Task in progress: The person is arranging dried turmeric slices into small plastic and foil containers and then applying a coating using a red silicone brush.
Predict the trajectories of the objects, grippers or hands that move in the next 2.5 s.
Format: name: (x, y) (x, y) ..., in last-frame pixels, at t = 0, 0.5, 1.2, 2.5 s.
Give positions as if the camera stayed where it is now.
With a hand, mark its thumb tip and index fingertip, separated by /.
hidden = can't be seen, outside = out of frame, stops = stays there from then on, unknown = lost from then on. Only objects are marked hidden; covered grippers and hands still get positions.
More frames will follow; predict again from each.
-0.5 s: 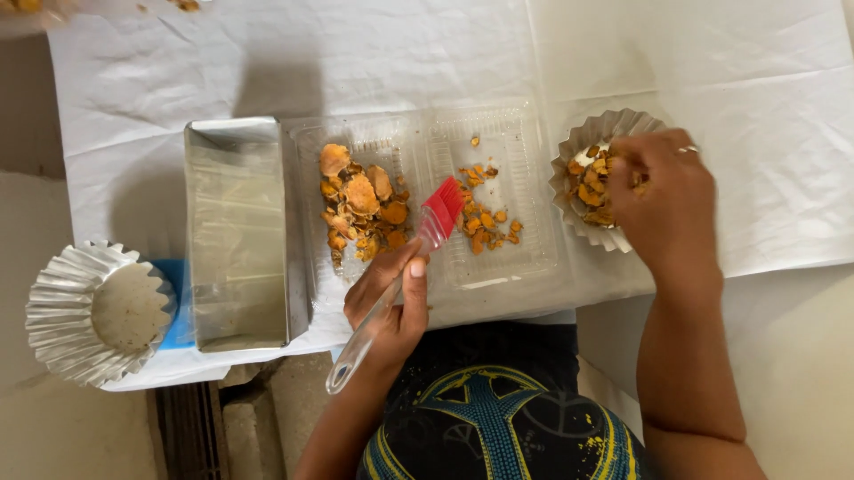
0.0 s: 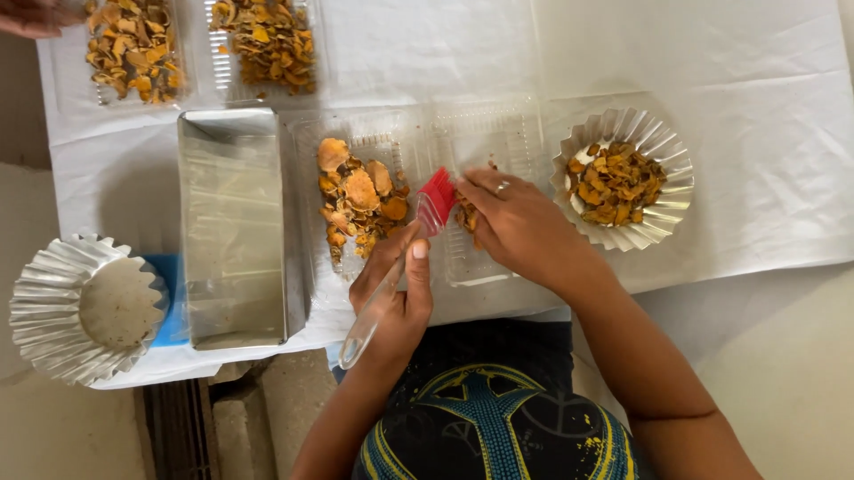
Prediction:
red silicone brush with clear handle: (398, 264) (400, 265) (383, 281) (399, 277)
pinch of dried turmeric slices: (481, 192) (478, 200) (469, 203) (618, 173)
left hand: (414, 243)/(418, 223) (416, 243)/(418, 224) (395, 265)/(401, 238) (422, 265)/(422, 241)
right hand: (477, 213)/(457, 178) (491, 216)/(485, 195) (472, 202)/(482, 207) (622, 178)/(619, 154)

